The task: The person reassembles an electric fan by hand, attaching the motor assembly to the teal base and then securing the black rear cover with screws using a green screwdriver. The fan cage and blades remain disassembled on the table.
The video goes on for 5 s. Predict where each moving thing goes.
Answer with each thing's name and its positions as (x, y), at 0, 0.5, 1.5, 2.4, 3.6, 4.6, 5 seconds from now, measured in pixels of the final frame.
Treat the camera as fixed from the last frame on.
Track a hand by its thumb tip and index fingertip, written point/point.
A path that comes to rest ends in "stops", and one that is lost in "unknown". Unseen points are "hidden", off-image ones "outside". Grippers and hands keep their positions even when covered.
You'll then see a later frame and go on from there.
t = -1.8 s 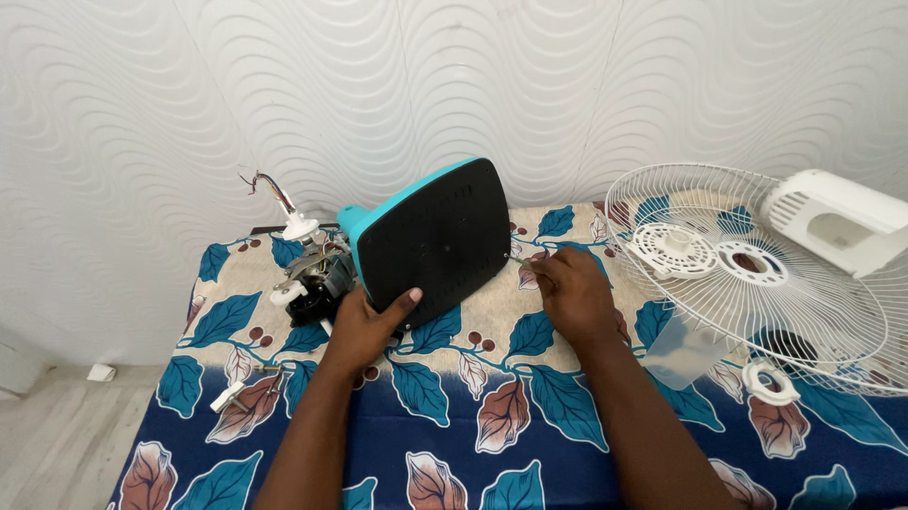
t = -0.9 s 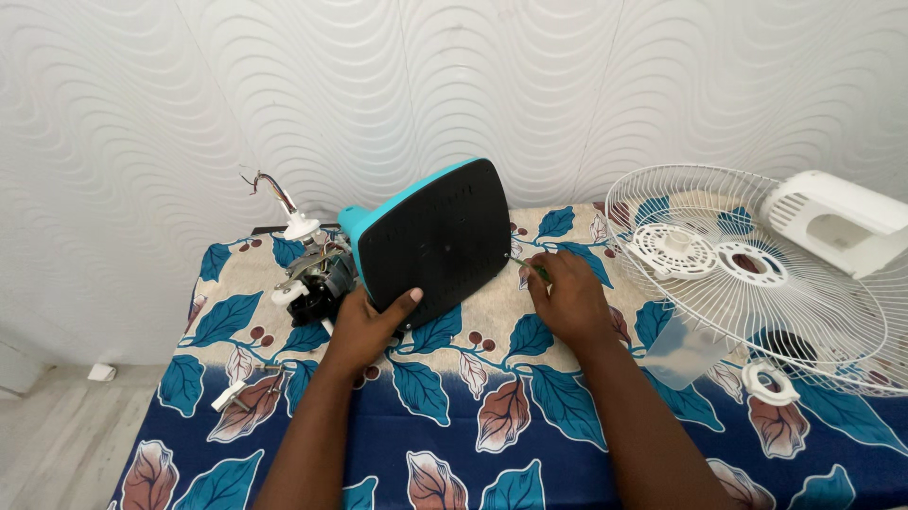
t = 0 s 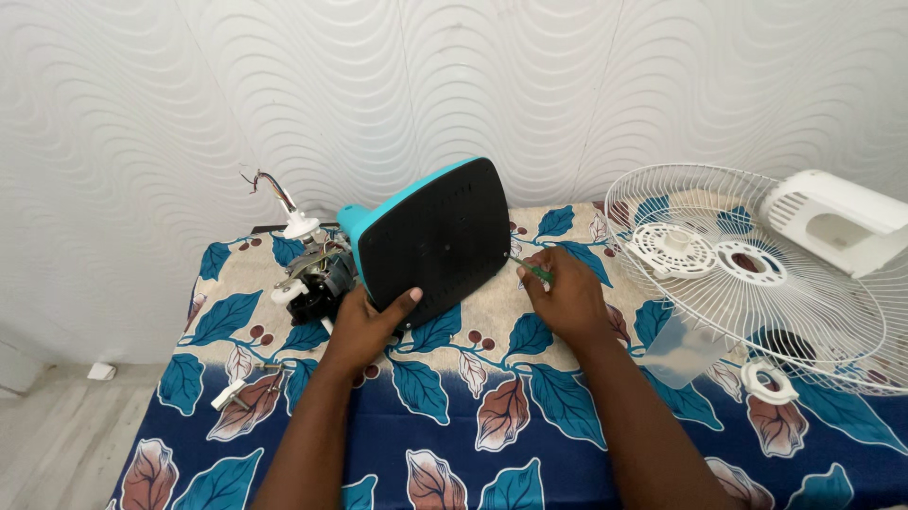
teal fan base with black cover: (430, 238) (431, 238) (431, 236) (430, 235) (432, 237) (445, 248) (457, 250)
green screwdriver: (535, 271) (536, 267) (534, 266) (537, 269) (498, 319) (511, 321) (511, 321)
left hand: (418, 293)/(409, 282) (420, 295)/(405, 288) (420, 293)/(407, 283) (419, 293)/(404, 285) (420, 290)/(407, 282) (425, 302)/(417, 294) (433, 312)/(424, 296)
right hand: (525, 270)/(536, 266) (528, 265)/(539, 267) (530, 262)/(540, 269) (527, 272)/(538, 266) (482, 333)/(483, 315) (496, 284)/(496, 273) (537, 250)/(541, 237)

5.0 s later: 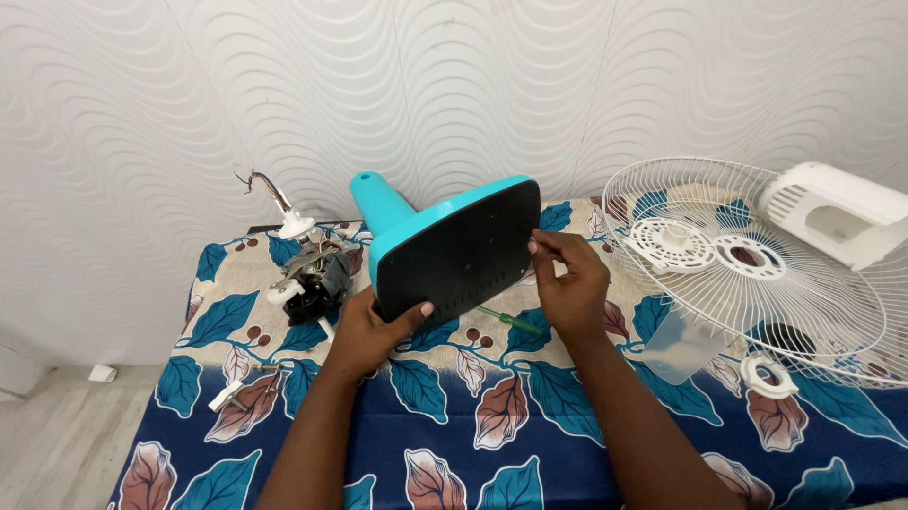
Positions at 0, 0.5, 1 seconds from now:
right hand: (532, 246)/(536, 233) (544, 222)/(551, 212) (547, 212)/(553, 204)

